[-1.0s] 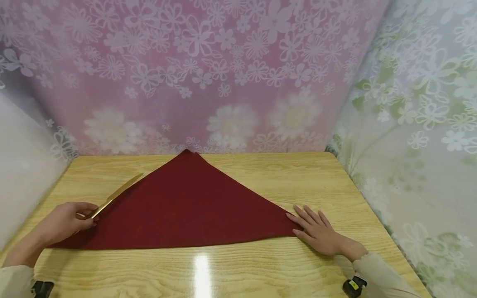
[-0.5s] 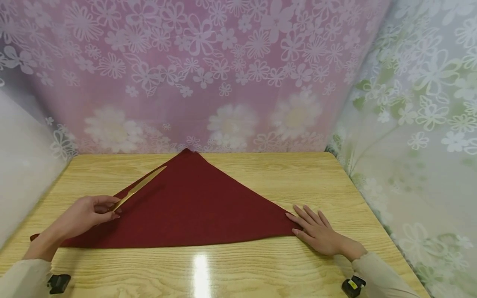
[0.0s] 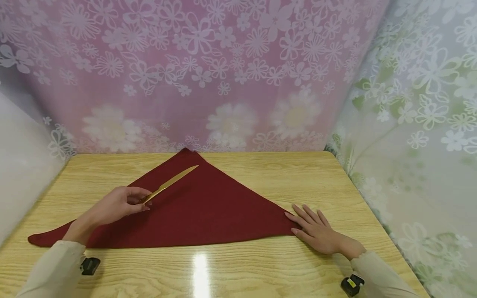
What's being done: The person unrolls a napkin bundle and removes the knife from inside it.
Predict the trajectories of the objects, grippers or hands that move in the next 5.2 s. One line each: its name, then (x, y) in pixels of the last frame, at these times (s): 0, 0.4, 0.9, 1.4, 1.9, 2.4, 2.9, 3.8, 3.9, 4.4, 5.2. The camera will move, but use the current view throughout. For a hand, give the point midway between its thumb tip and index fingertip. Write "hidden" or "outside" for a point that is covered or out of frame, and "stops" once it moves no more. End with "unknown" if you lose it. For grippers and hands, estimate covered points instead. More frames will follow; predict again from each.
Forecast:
gold table knife: (168, 185) (187, 177) (211, 175) (228, 174) (249, 168) (264, 170) (267, 171) (264, 175) (264, 174) (265, 175) (266, 178)
left hand: (156, 201) (177, 191) (201, 186) (219, 185) (239, 179) (256, 177) (258, 177) (257, 177) (256, 177) (255, 175) (253, 178)

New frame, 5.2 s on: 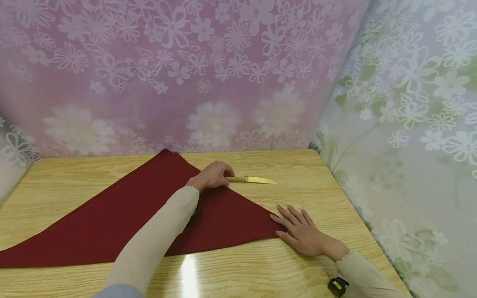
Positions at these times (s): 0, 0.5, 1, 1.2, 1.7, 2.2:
left hand: (237, 180) (237, 179) (237, 178) (234, 176) (208, 177) (184, 183)

